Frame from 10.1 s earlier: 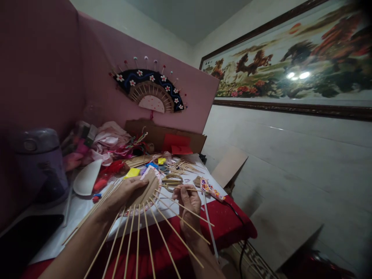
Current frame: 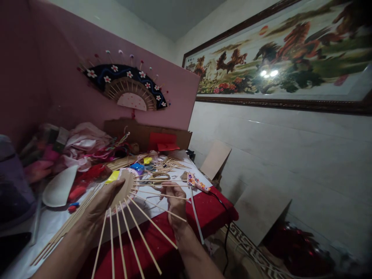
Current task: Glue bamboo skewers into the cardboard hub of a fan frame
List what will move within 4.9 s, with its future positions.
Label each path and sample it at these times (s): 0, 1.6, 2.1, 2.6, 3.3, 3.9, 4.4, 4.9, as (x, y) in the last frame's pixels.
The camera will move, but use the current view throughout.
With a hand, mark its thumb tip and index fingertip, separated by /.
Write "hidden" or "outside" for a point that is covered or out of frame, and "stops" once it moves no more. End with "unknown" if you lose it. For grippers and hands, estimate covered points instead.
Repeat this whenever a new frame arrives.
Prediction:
fan frame with cardboard hub and bamboo skewers: (129, 195) (133, 200) (134, 202) (134, 209) (131, 205) stops
left hand: (128, 182)/(134, 182) (132, 182)/(134, 184) (134, 187)/(137, 186) (136, 195)/(134, 188) stops
right hand: (168, 185)/(163, 185) (169, 187)/(168, 178) unknown

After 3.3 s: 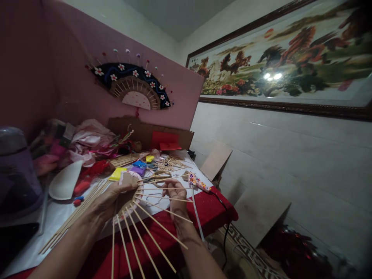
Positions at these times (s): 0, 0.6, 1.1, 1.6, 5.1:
fan frame with cardboard hub and bamboo skewers: (135, 200) (135, 200) (135, 201) (135, 201) (140, 208)
left hand: (138, 186)/(136, 183) (137, 187)/(135, 182) (137, 189)/(135, 183) (139, 189)/(136, 185) (142, 186)/(142, 187)
right hand: (169, 181)/(167, 181) (190, 177)/(177, 177) (188, 177)/(176, 177) (167, 187)/(166, 186) unknown

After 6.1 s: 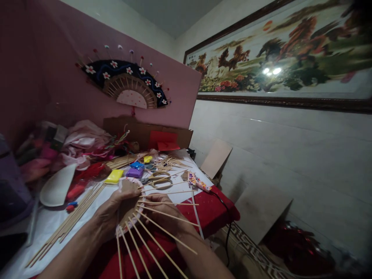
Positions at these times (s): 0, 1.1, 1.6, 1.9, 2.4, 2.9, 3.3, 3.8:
fan frame with cardboard hub and bamboo skewers: (138, 211) (138, 210) (137, 208) (131, 199) (124, 192) (123, 190) stops
left hand: (143, 193)/(141, 192) (143, 193)/(141, 188) (140, 192)/(139, 190) (130, 186)/(129, 181) (118, 180)/(117, 175) (115, 179)/(114, 174) (114, 178)/(113, 175) (113, 179)/(111, 175)

